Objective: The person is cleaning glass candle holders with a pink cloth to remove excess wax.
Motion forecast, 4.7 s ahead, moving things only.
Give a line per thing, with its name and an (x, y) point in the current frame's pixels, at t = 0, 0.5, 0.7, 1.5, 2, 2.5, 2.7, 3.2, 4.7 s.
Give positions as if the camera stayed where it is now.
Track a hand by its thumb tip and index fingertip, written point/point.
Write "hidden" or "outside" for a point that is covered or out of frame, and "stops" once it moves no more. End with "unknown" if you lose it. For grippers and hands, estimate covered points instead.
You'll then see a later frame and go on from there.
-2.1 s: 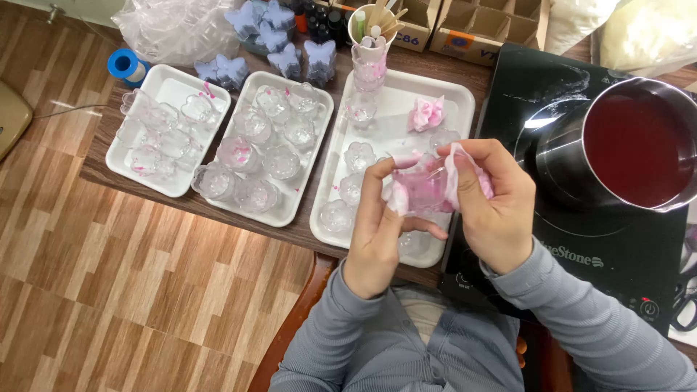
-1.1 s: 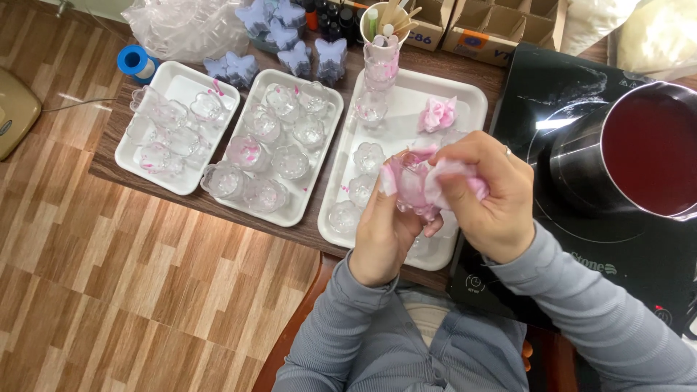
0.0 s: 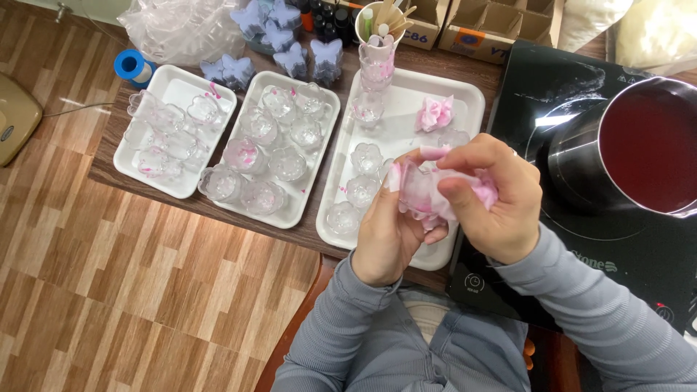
pink-stained cloth: (457, 191) (466, 198) (468, 203) (463, 205) (468, 197) (501, 170) (464, 195) (467, 184) (476, 180)
flower-shaped glass candle holder: (420, 191) (420, 192) (422, 193) (421, 194) (427, 195) (424, 178) (421, 176) (427, 183) (441, 187)
left hand: (389, 166)/(436, 151) (387, 164)/(437, 148) (389, 164)/(438, 148) (385, 166)/(439, 149) (386, 175)/(439, 145) (435, 211)/(407, 144) (442, 204)/(407, 164) (409, 200)/(411, 155) (451, 212)/(422, 158)
right hand: (439, 186)/(448, 162) (456, 179)/(465, 161) (448, 193)/(455, 172) (466, 178)/(460, 171) (452, 175)/(468, 175) (523, 125)/(504, 123) (477, 174)/(463, 145) (474, 177)/(477, 148) (472, 197)/(452, 131)

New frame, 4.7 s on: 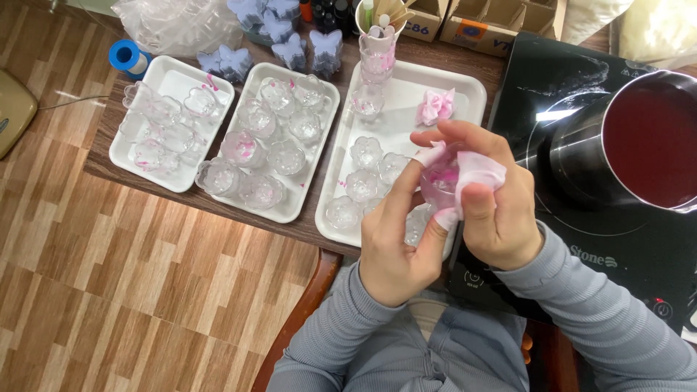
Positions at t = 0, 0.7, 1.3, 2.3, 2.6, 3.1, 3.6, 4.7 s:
pink-stained cloth: (477, 176) (481, 174) (460, 196) (475, 186) (478, 174) (470, 183) (484, 187) (478, 197)
flower-shaped glass candle holder: (441, 183) (443, 179) (442, 169) (435, 182) (444, 187) (437, 185) (427, 179) (452, 187)
left hand: (451, 209)/(421, 154) (440, 204)/(425, 152) (438, 202)/(420, 151) (442, 200)/(424, 151) (439, 202)/(426, 152) (441, 207)/(425, 153) (435, 215)/(411, 154) (451, 226)/(436, 148)
right hand: (473, 194)/(453, 126) (473, 190)/(462, 113) (459, 194)/(448, 117) (469, 188)/(454, 147) (496, 153)/(454, 149) (486, 171)/(450, 157) (498, 152)/(489, 122) (495, 149)/(458, 152)

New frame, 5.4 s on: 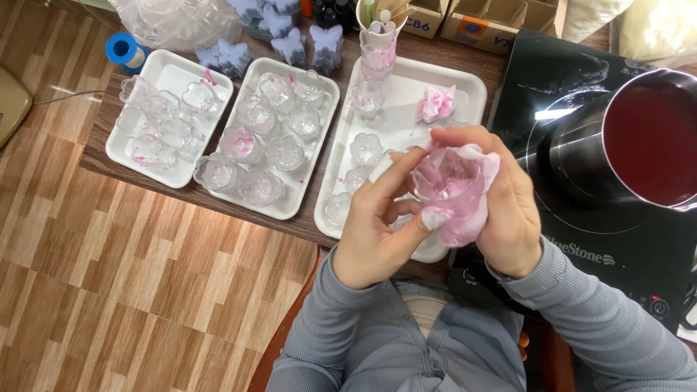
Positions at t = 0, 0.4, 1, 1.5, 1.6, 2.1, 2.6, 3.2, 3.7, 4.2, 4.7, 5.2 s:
pink-stained cloth: (470, 205) (460, 206) (458, 212) (471, 215) (471, 218) (479, 224) (469, 229) (513, 157) (461, 187) (459, 184) (459, 189) (446, 178)
flower-shaped glass candle holder: (449, 181) (441, 172) (444, 166) (452, 179) (452, 184) (460, 182) (452, 186) (434, 207) (430, 193) (430, 184) (431, 177) (413, 162)
left hand: (440, 214)/(424, 148) (451, 206)/(421, 140) (445, 201)/(427, 139) (444, 211)/(416, 157) (444, 217)/(406, 149) (458, 220)/(431, 159) (453, 224)/(423, 163) (448, 233)/(424, 171) (440, 219)/(411, 162) (440, 215)/(408, 158) (446, 209)/(407, 148) (433, 184)/(387, 128)
right hand: (500, 163)/(445, 134) (486, 185)/(433, 133) (482, 187)/(434, 127) (517, 179)/(422, 148) (517, 176)/(421, 132) (515, 193)/(437, 136) (473, 226)/(437, 132) (487, 155)/(505, 129) (475, 182)/(446, 161) (489, 185)/(459, 152) (485, 177)/(454, 145) (445, 190)/(443, 143)

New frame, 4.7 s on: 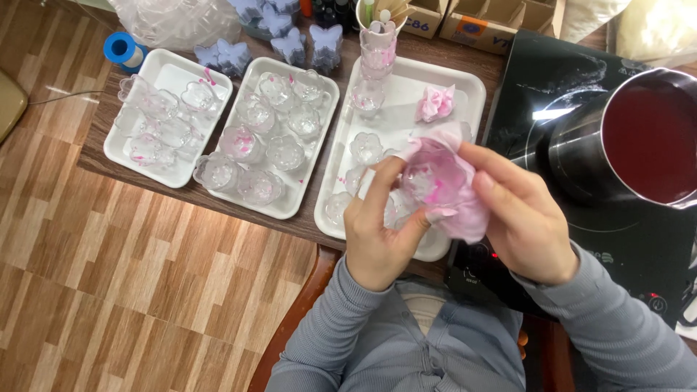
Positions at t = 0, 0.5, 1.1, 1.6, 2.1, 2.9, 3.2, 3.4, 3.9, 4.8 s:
pink-stained cloth: (460, 191) (447, 179) (441, 182) (413, 108) (401, 123) (456, 99) (467, 84) (466, 105) (470, 161) (480, 167)
flower-shaped glass candle holder: (432, 177) (414, 163) (414, 178) (402, 110) (398, 125) (403, 127) stops
flower-shaped glass candle holder: (378, 45) (378, 45) (378, 45) (378, 45) (378, 45) (379, 40) (380, 49) (403, 94) (421, 162) (430, 164)
left hand: (447, 210)/(408, 149) (433, 185)/(389, 129) (413, 196)/(402, 150) (346, 145)/(333, 107) (367, 120)/(347, 82) (394, 64)/(369, 23) (398, 72)/(379, 28) (410, 121)/(403, 70) (411, 174)/(424, 128) (407, 160)/(439, 130)
right hand: (485, 178)/(455, 147) (445, 192)/(444, 144) (413, 209)/(420, 157) (406, 132)/(407, 88) (406, 142)/(396, 105) (450, 109)/(450, 65) (475, 111)/(476, 35) (468, 134)/(482, 44) (464, 188)/(477, 144) (467, 190)/(465, 184)

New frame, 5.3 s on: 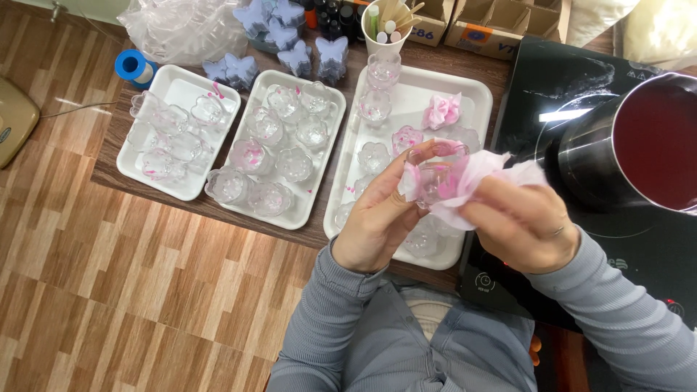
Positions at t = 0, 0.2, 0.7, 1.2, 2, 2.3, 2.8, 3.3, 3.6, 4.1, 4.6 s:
pink-stained cloth: (481, 183) (502, 183) (482, 180) (496, 189) (519, 178) (488, 169) (497, 177) (486, 196) (504, 191) (494, 206) (502, 196)
flower-shaped glass candle holder: (435, 183) (440, 185) (439, 181) (442, 180) (442, 183) (437, 185) (442, 191) (442, 187) (446, 188) (457, 197) (456, 196)
left hand: (411, 177)/(439, 145) (413, 181)/(446, 147) (422, 190)/(434, 137) (425, 191)/(442, 142) (413, 199)/(443, 147) (423, 199)/(433, 144) (438, 209)/(435, 147) (447, 210)/(433, 148) (448, 216)/(434, 150) (463, 221)/(460, 157) (445, 210)/(445, 161)
right hand: (481, 197)/(469, 201) (547, 180)/(523, 173) (456, 211)/(471, 164) (461, 198)/(492, 190) (523, 191)/(529, 150) (483, 221)/(507, 142) (478, 188)/(486, 159) (457, 199)/(464, 188) (491, 182)/(479, 179) (478, 196)/(483, 198) (462, 217)/(479, 164)

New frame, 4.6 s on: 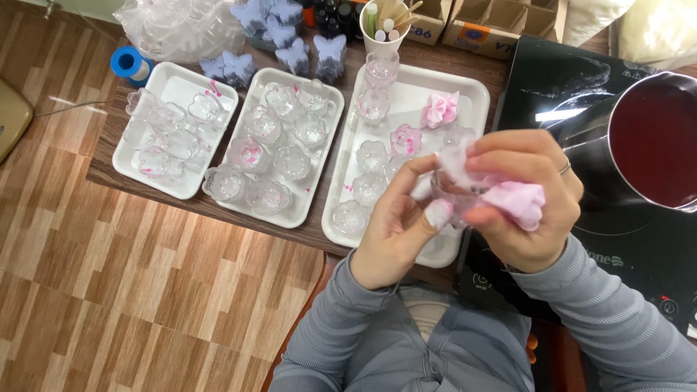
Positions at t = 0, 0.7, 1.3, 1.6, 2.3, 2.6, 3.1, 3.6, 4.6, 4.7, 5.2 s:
pink-stained cloth: (503, 194) (498, 176) (496, 177) (511, 163) (515, 172) (496, 193) (529, 175) (499, 191) (500, 187) (498, 193) (498, 194)
flower-shaped glass candle holder: (457, 194) (435, 188) (435, 183) (441, 188) (439, 183) (439, 181) (453, 190) (445, 185) (442, 180) (441, 182) (444, 188)
left hand: (445, 209)/(446, 160) (427, 197)/(429, 143) (425, 195)/(419, 142) (432, 194)/(426, 144) (428, 188)/(435, 140) (429, 187)/(438, 149) (438, 205)/(439, 154) (432, 199)/(425, 159) (443, 196)/(435, 154) (446, 195)/(438, 159) (434, 186)/(438, 160)
right hand: (464, 214)/(480, 162) (494, 182)/(485, 150) (454, 200)/(475, 159) (460, 181)/(486, 151) (470, 191)/(487, 152) (442, 213)/(472, 166) (484, 199)/(497, 149) (477, 208)/(464, 151) (458, 194)/(463, 167) (454, 204)/(462, 172) (450, 207)/(463, 180)

